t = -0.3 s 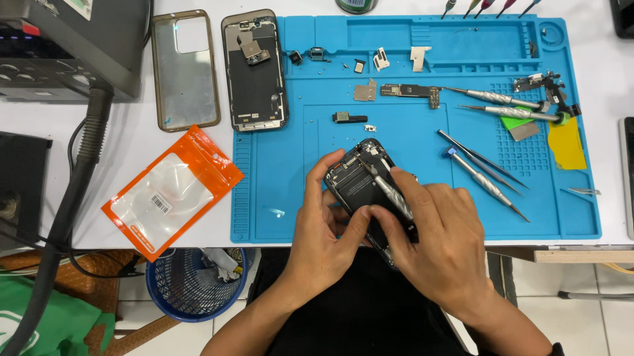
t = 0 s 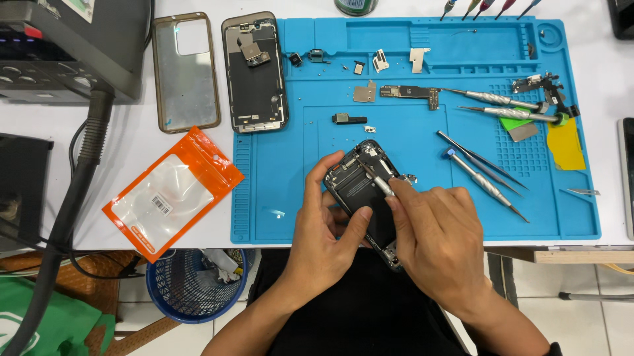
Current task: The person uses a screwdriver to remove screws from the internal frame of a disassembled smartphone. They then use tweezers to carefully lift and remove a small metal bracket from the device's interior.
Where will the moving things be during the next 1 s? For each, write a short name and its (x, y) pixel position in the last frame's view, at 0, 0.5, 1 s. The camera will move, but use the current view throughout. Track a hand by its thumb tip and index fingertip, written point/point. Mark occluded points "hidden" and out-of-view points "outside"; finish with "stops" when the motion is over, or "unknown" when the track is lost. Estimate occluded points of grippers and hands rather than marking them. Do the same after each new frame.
right hand: (392, 197)/(393, 184) (379, 204)/(392, 183) (389, 200)/(396, 188)

